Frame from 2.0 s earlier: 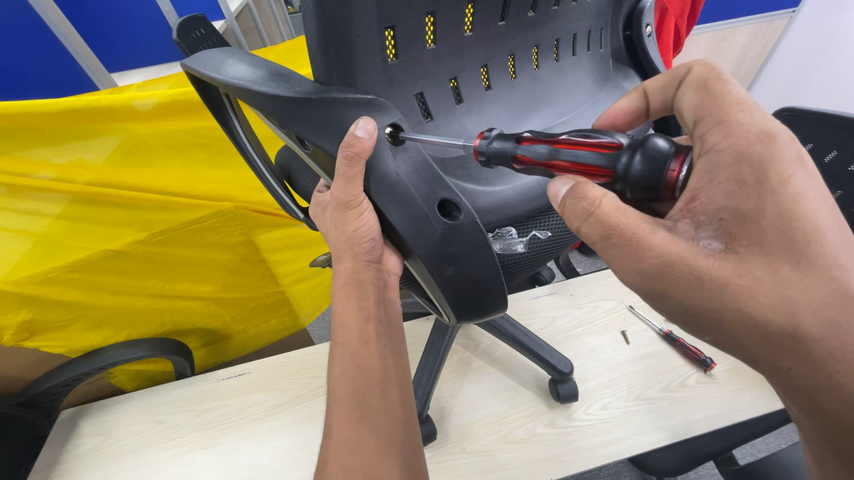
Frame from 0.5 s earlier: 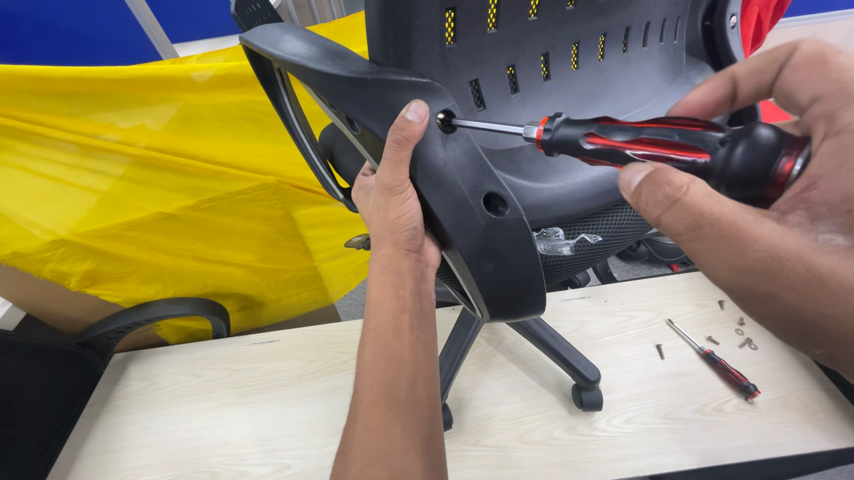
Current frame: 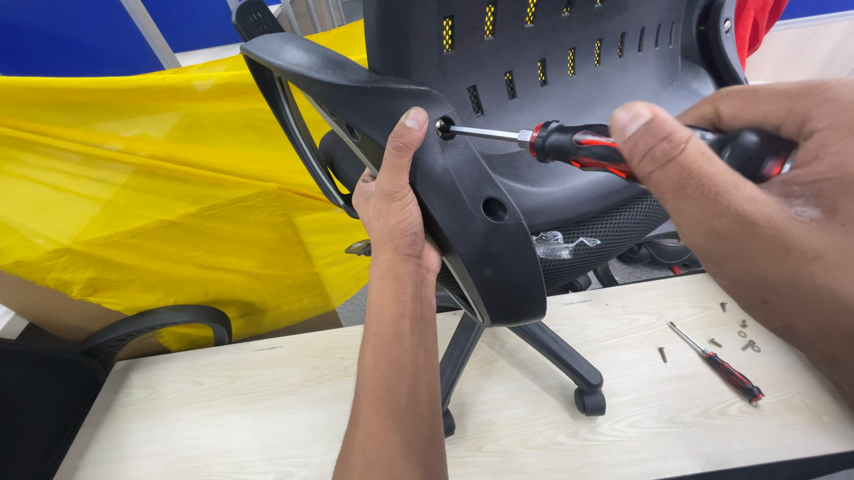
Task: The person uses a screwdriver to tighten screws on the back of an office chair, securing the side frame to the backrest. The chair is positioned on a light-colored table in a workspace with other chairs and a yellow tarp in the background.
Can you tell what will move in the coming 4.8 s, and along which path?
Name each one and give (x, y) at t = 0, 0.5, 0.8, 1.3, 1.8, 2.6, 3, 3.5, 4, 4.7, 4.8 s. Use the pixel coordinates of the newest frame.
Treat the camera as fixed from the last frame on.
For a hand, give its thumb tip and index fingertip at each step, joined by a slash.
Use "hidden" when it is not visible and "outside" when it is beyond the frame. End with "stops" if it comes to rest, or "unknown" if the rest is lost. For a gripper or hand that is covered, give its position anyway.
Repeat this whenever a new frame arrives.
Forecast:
large red and black screwdriver: (600, 148) (588, 147) (614, 149) (608, 160) (599, 165) (593, 174) (597, 176) (596, 155) (591, 185) (577, 175) (568, 173)
right hand: (621, 147)/(648, 163) (616, 150)/(634, 170) (624, 175)/(655, 143) (646, 132)/(632, 198) (629, 184)/(650, 170) (632, 173)/(650, 207) (611, 211)/(646, 183) (612, 181)/(616, 172) (603, 149)/(570, 202) (586, 209)/(586, 142) (579, 211)/(576, 153)

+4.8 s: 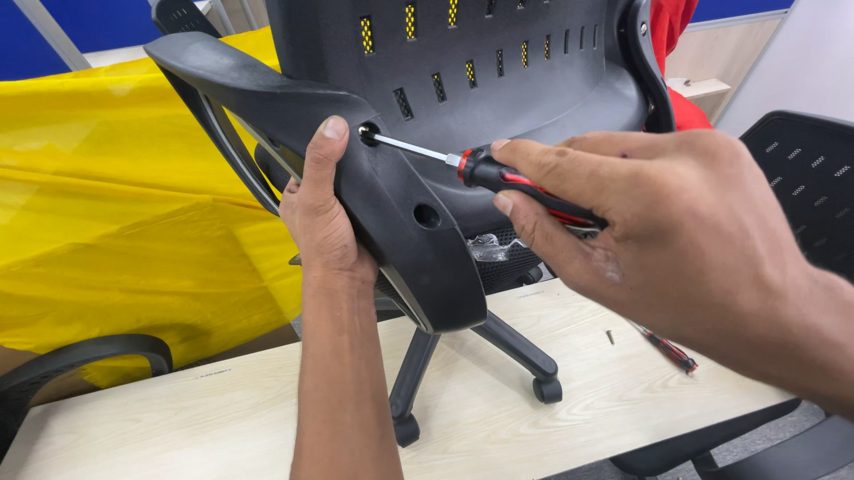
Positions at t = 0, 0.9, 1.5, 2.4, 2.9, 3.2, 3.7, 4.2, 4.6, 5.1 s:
large red and black screwdriver: (500, 175) (517, 181) (502, 188) (505, 198) (508, 199) (501, 189) (522, 150) (548, 158) (546, 155) (535, 165)
left hand: (341, 129)/(354, 137) (341, 131)/(335, 140) (345, 131)/(331, 149) (346, 129)/(335, 145) (343, 130)/(331, 145) (341, 133)/(338, 140) stops
right hand: (514, 212)/(507, 154) (546, 216)/(541, 190) (514, 213)/(501, 156) (528, 209)/(523, 213) (536, 177)/(529, 216) (538, 222)/(526, 192) (580, 122)/(566, 171) (610, 182)/(627, 158) (622, 135)/(628, 156) (568, 185)/(676, 130)

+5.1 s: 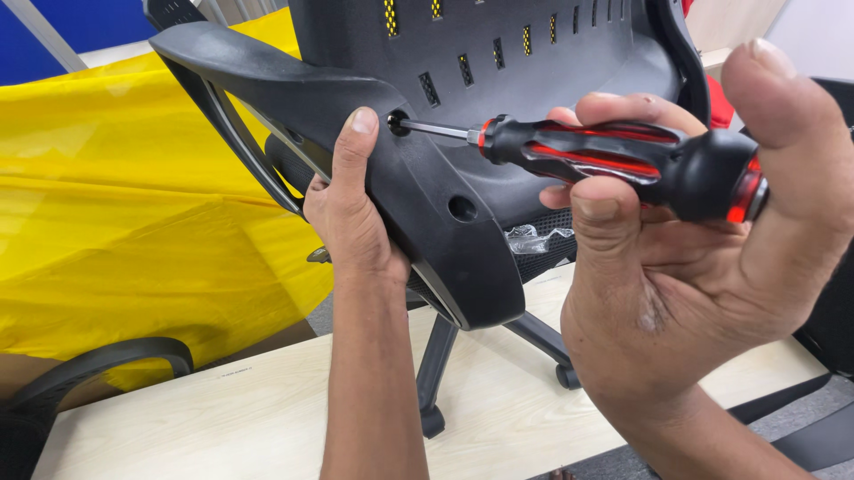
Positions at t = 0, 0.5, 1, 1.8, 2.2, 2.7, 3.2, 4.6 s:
large red and black screwdriver: (580, 151) (592, 145) (596, 140) (580, 136) (577, 149) (584, 139) (564, 159) (549, 141)
right hand: (620, 171)/(746, 104) (602, 180)/(707, 136) (598, 161)/(704, 129) (562, 127)/(628, 97) (563, 164)/(602, 133) (570, 173)/(575, 115) (555, 193)/(572, 153) (559, 171)/(549, 116)

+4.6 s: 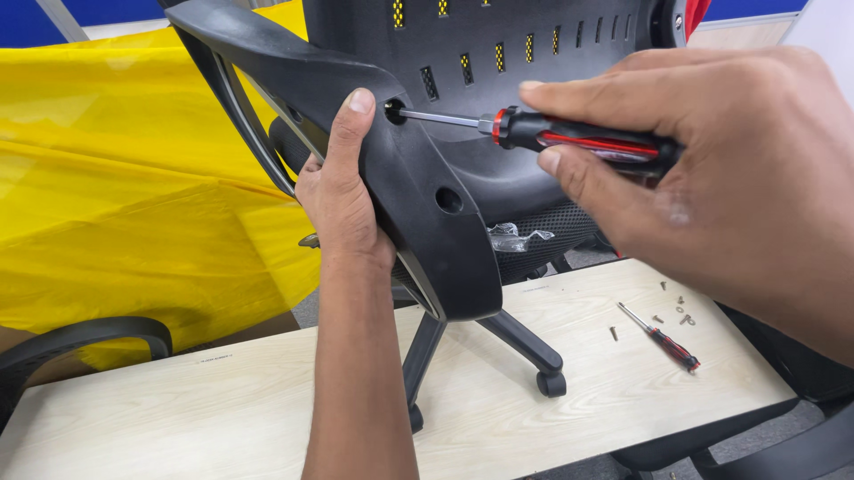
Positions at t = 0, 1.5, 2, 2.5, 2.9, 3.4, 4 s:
large red and black screwdriver: (554, 135) (548, 131) (539, 154) (505, 158) (506, 150) (512, 176) (650, 201)
black office chair: (504, 93) (504, 93) (504, 93) (504, 93) (504, 93) (500, 96) (438, 134)
metal screw: (395, 111) (396, 108) (396, 105) (395, 107) (392, 107) (375, 104) (223, 86)
left hand: (361, 103)/(366, 111) (366, 105)/(359, 108) (363, 99)/(352, 102) (367, 102)/(357, 109) (363, 103)/(354, 107) (339, 95)/(343, 99) (194, 96)/(157, 109)
right hand: (562, 164)/(556, 110) (582, 115)/(569, 121) (552, 200)/(550, 182) (527, 204)/(512, 137) (536, 159)/(522, 158) (508, 147)/(491, 186) (666, 193)/(609, 219)

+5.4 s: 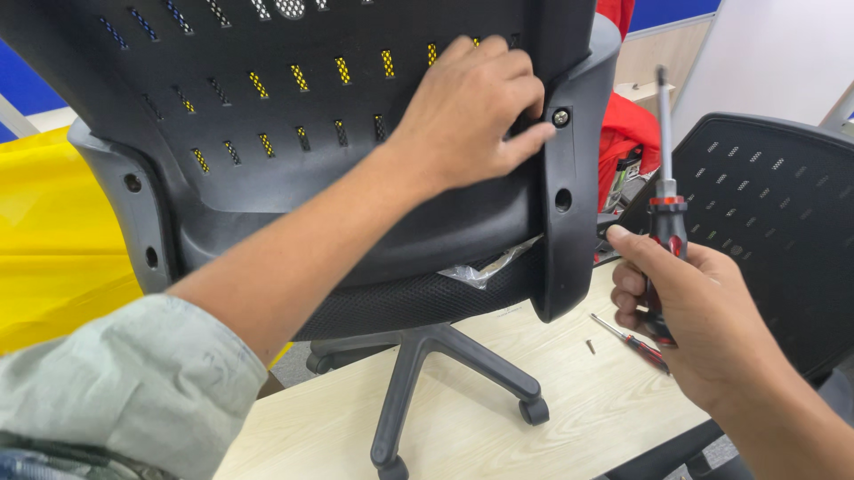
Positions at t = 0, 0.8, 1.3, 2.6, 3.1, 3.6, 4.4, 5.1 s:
large red and black screwdriver: (667, 220) (603, 156) (619, 158) (612, 161) (606, 163) (614, 247) (705, 225) (681, 206)
black office chair: (347, 193) (342, 204) (334, 198) (380, 207) (377, 205) (382, 201) (382, 201) (390, 206)
metal screw: (560, 117) (560, 117) (560, 117) (560, 117) (560, 117) (560, 117) (560, 117) (557, 135)
left hand: (544, 134)/(519, 123) (563, 298)/(548, 329) (591, 113)/(587, 80) (593, 95)/(609, 47) (578, 111)/(594, 44) (577, 105)/(580, 59) (582, 104)/(602, 34) (586, 105)/(583, 54)
right hand: (620, 235)/(628, 262) (580, 186)/(569, 178) (585, 180)/(568, 180) (580, 185)/(567, 177) (575, 187)/(568, 182) (617, 245)/(605, 244) (676, 254)/(723, 210) (671, 224)/(695, 183)

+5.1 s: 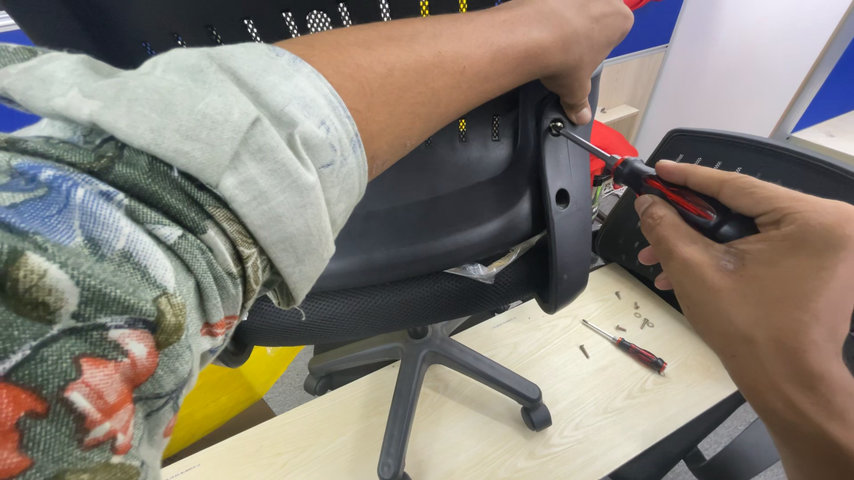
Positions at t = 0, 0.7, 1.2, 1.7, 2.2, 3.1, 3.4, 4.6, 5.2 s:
large red and black screwdriver: (660, 189) (655, 185) (657, 160) (658, 203) (633, 182) (628, 190) (630, 186) (633, 205) (619, 193)
left hand: (569, 115)/(565, 72) (574, 117)/(571, 71) (571, 129)/(574, 63) (573, 123)/(574, 69) (576, 119)/(577, 77) (576, 123)/(576, 80) (577, 119)/(577, 80) (572, 121)/(577, 78) (576, 119)/(589, 69)
right hand: (654, 204)/(670, 170) (654, 207)/(684, 162) (676, 178)/(686, 174) (650, 164)/(647, 209) (661, 184)/(618, 174) (652, 160)/(629, 191) (643, 167)/(617, 182) (628, 167)/(608, 190) (623, 158)/(608, 189)

